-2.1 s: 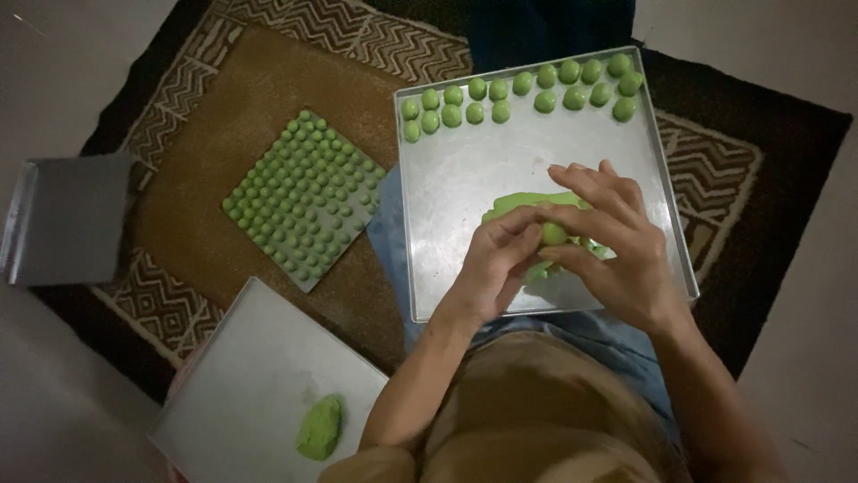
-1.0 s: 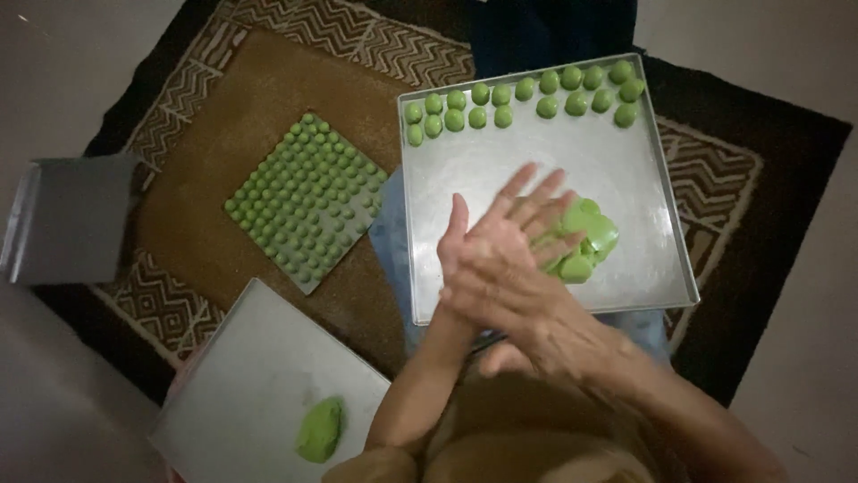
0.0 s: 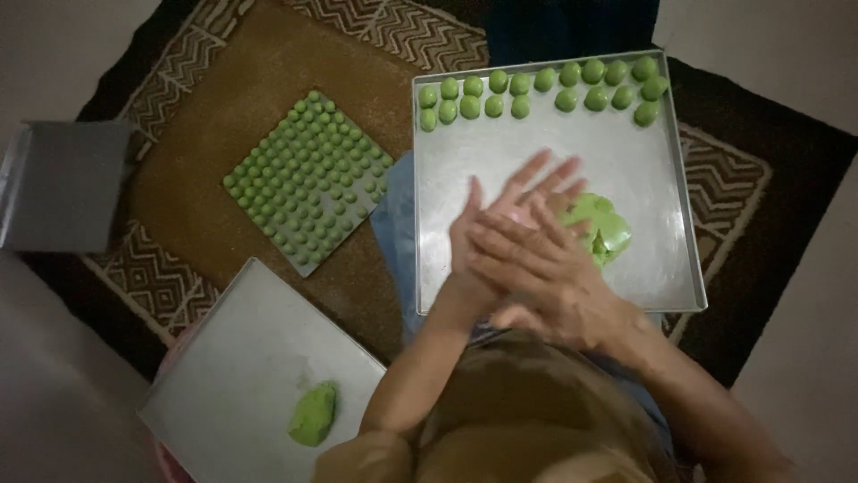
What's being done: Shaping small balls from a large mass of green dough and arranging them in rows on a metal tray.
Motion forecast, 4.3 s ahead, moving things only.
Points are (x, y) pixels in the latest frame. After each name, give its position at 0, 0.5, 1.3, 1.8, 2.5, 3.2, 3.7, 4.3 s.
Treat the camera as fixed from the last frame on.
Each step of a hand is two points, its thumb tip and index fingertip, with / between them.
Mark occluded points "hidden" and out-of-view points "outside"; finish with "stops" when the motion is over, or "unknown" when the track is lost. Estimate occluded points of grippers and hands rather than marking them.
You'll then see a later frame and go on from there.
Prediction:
green dough ball: (510, 236) (514, 224) (524, 97) (529, 100) (546, 104) stops
left hand: (466, 173)/(548, 151) (478, 178)/(542, 167) (465, 206)/(504, 185) (471, 205)/(507, 186) (475, 205)/(508, 186) (468, 197)/(499, 158) (457, 195)/(499, 169) (470, 198)/(508, 176)
right hand: (498, 319)/(471, 261) (511, 244)/(499, 207) (544, 99)/(522, 68) (565, 97)/(529, 72) (572, 109)/(545, 78) (548, 291)/(551, 244) (513, 259)/(513, 239) (517, 252)/(517, 232)

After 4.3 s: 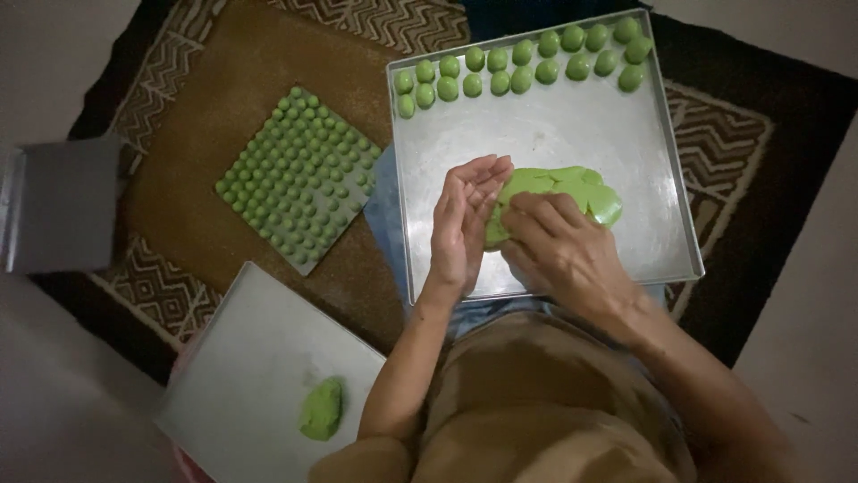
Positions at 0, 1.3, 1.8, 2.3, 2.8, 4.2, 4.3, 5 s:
green dough ball: hidden (560, 236) (541, 233) (520, 230) (497, 227) (512, 217) (500, 228) (562, 212)
left hand: (451, 184)/(490, 158) (467, 188)/(502, 163) (458, 151)/(517, 116) (475, 161)/(564, 136) (431, 149)/(505, 104) (456, 157)/(523, 120) (445, 151)/(508, 110) (536, 193)/(568, 190)
right hand: (505, 235)/(503, 214) (553, 241)/(555, 214) (493, 289)/(492, 225) (499, 324)/(471, 234) (529, 291)/(500, 242) (558, 262)/(516, 201) (581, 289)/(510, 239) (527, 227)/(544, 194)

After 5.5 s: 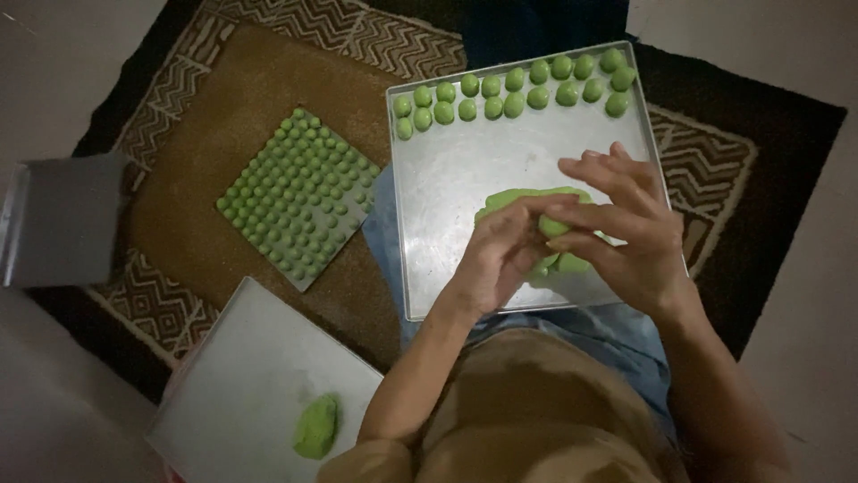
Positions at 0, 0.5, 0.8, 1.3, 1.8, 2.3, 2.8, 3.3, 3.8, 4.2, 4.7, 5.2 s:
green dough ball: (552, 225) (555, 233) (536, 228) (527, 222) hidden hidden hidden hidden hidden (514, 242) (641, 124) (633, 117)
left hand: (528, 212)/(568, 201) (548, 231)/(561, 239) (527, 219)/(544, 211) (517, 209)/(527, 179) (462, 188)/(542, 156) (425, 173)/(489, 130) (439, 174)/(511, 136) (451, 172)/(519, 139) (494, 182)/(582, 163) (469, 169)/(543, 139) (452, 187)/(497, 156) (435, 188)/(476, 155)
right hand: (550, 243)/(552, 218) (544, 247)/(550, 232) (610, 195)/(608, 200) (561, 229)/(581, 191) (481, 341)/(457, 254) (506, 328)/(473, 265) (512, 285)/(498, 230) (537, 278)/(490, 242) (494, 306)/(475, 221) (522, 261)/(512, 249) (652, 136)/(650, 107) (640, 128)/(641, 75)

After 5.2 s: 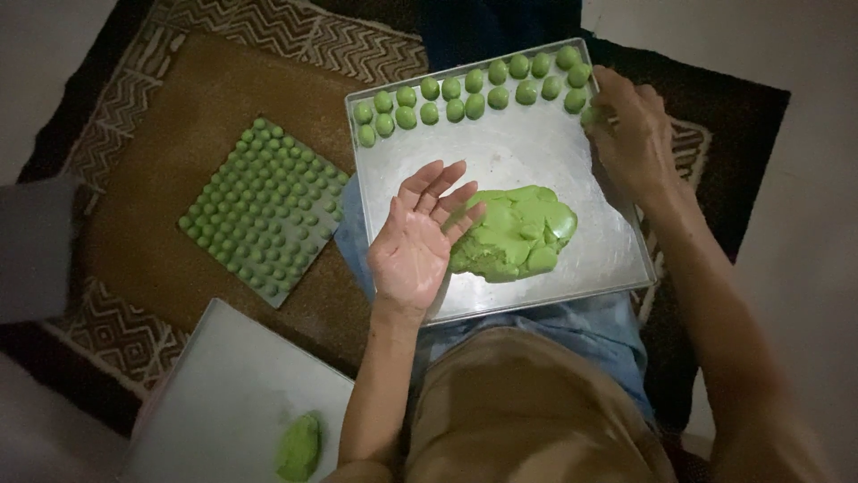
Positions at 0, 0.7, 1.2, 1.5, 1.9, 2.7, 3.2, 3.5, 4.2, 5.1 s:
green dough ball: hidden hidden hidden hidden hidden hidden (576, 214) (473, 238) (470, 239) hidden
left hand: (398, 199)/(437, 163) (400, 195)/(431, 159) (474, 199)/(510, 169) (469, 199)/(499, 173) (472, 201)/(496, 176) (527, 228)/(539, 197) (507, 213)/(528, 166) (444, 166)/(500, 129) (408, 164)/(478, 121) (412, 175)/(476, 134)
right hand: (598, 127)/(594, 75) (611, 129)/(611, 87) (514, 278)/(518, 247) (528, 273)/(532, 239) (540, 252)/(534, 240) (569, 243)/(566, 218) (577, 228)/(592, 190) (483, 279)/(473, 248) (505, 305)/(469, 246) (485, 320)/(464, 263)

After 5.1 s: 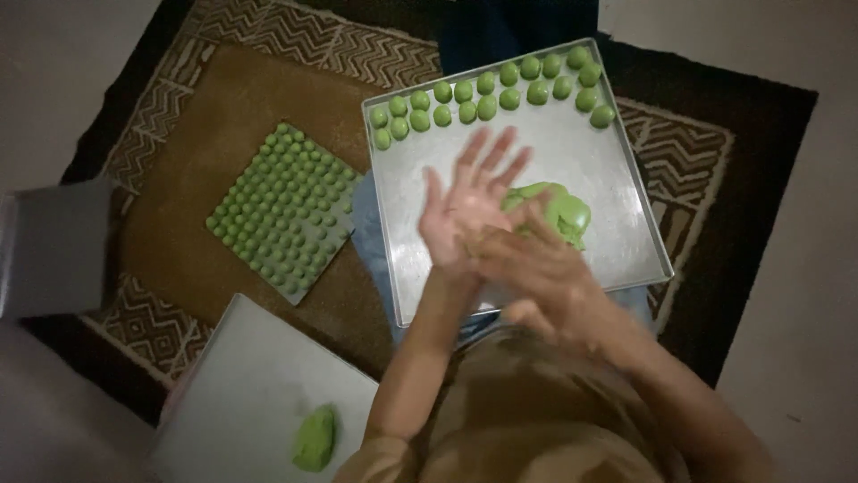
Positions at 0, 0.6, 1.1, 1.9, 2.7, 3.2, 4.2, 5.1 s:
green dough ball: hidden hidden (502, 244) hidden (543, 207) (577, 108) (558, 111) (564, 111)
left hand: (427, 172)/(490, 133) (432, 166)/(490, 128) (442, 172)/(500, 137) (436, 168)/(509, 133) (475, 175)/(527, 148) (445, 196)/(470, 172) (450, 198)/(471, 173) (476, 194)/(494, 170)
right hand: (496, 312)/(476, 257) (524, 315)/(488, 261) (561, 293)/(506, 243) (508, 332)/(484, 279) (523, 223)/(528, 188) (584, 123)/(578, 95) (577, 119)/(556, 86) (559, 251)/(576, 201)

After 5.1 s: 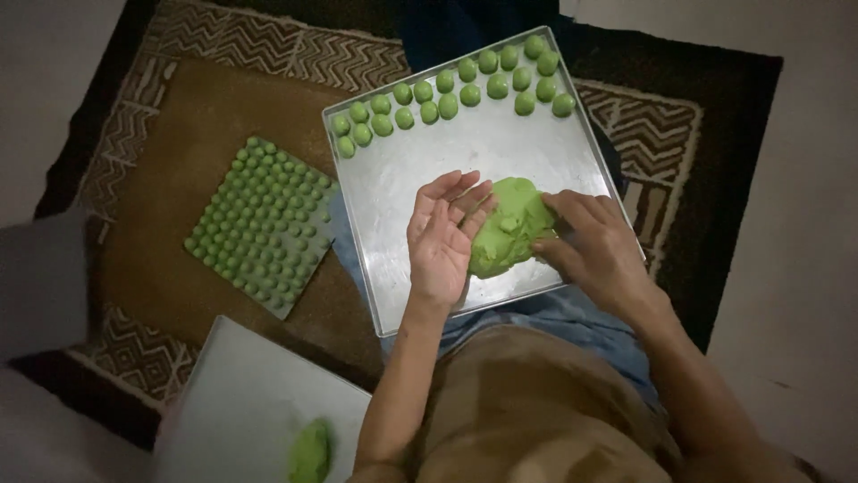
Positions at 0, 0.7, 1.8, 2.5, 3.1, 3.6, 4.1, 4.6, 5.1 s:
green dough ball: hidden hidden (535, 208) (496, 219) (436, 239) (458, 234) (480, 229) (490, 233) (504, 235)
left hand: (439, 202)/(456, 174) (448, 201)/(457, 177) (530, 242)/(523, 182) (463, 227)/(504, 189) (374, 198)/(446, 144) (390, 209)/(476, 160) (488, 234)/(488, 204) (489, 242)/(494, 215) (494, 244)/(500, 238)
right hand: (531, 249)/(543, 197) (523, 247)/(544, 205) (554, 226)/(550, 195) (499, 224)/(497, 202) (464, 328)/(422, 270) (472, 286)/(438, 221) (476, 255)/(463, 205) (484, 262)/(478, 217) (491, 256)/(486, 241)

